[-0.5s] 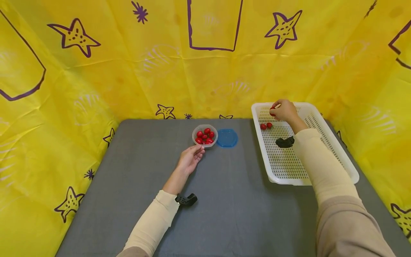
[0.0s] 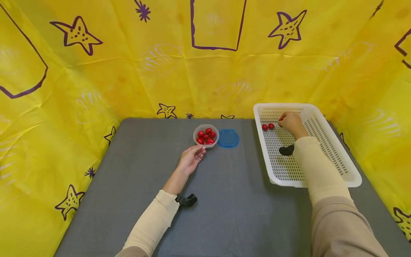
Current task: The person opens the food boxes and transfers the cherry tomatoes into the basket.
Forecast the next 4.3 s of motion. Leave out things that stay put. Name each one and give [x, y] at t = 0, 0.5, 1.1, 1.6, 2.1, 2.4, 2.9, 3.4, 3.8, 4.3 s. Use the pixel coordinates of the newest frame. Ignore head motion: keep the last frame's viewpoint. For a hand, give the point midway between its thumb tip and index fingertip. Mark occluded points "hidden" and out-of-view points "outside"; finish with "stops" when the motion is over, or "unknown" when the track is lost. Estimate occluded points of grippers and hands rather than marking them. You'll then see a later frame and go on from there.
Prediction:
right hand: [280, 121] [277, 124] [276, 113] [256, 106] [240, 108] [230, 110] [214, 119] [206, 128] [204, 132] [204, 134]

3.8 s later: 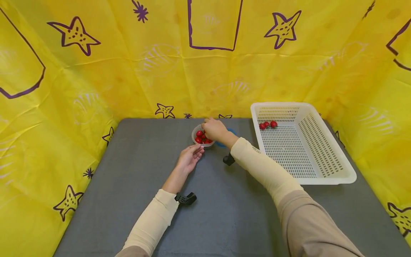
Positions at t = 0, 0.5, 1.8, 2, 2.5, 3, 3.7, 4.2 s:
red cherry tomato: hidden hidden [207, 129] [209, 124] [221, 114] [242, 103] [267, 107] [263, 125]
right hand: [202, 131] [202, 133] [204, 129] [207, 126] [219, 116] [240, 106] [265, 108] [263, 129]

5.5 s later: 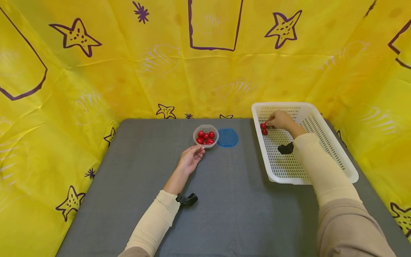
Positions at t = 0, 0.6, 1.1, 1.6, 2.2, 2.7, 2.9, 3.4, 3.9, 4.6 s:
red cherry tomato: hidden hidden hidden hidden hidden hidden hidden hidden [202, 132] [211, 124]
right hand: [266, 124] [249, 110] [229, 112] [209, 124] [200, 135] [196, 141] [195, 142] [196, 142] [197, 136] [207, 125]

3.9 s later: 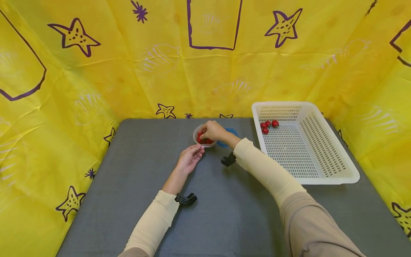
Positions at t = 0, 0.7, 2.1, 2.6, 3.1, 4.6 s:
red cherry tomato: [202, 132] [211, 123] [247, 108] [262, 110] [269, 123] [270, 129]
right hand: [197, 136] [207, 125] [245, 107] [261, 110] [270, 120] [272, 122]

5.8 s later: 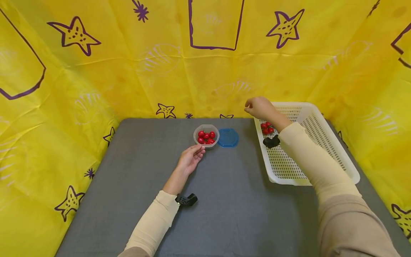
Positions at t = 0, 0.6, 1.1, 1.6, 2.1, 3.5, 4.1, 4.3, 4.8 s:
red cherry tomato: [201, 133] [201, 133] [201, 133] [201, 133] [201, 133] [201, 134] [211, 119] [216, 116] [230, 107]
right hand: [244, 108] [228, 111] [216, 116] [206, 123] [199, 130] [197, 135] [207, 121] [212, 118] [225, 110]

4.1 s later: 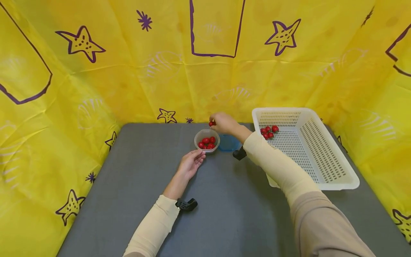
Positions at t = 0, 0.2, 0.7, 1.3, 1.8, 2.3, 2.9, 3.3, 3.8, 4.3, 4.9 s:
red cherry tomato: [212, 123] [217, 121] [230, 112] [244, 109] [255, 109] [265, 112] [275, 117] [278, 121] [279, 128] [278, 133] [278, 136]
right hand: [208, 125] [213, 123] [226, 114] [240, 111] [252, 110] [263, 113] [273, 118] [275, 122] [278, 131] [277, 136] [278, 132]

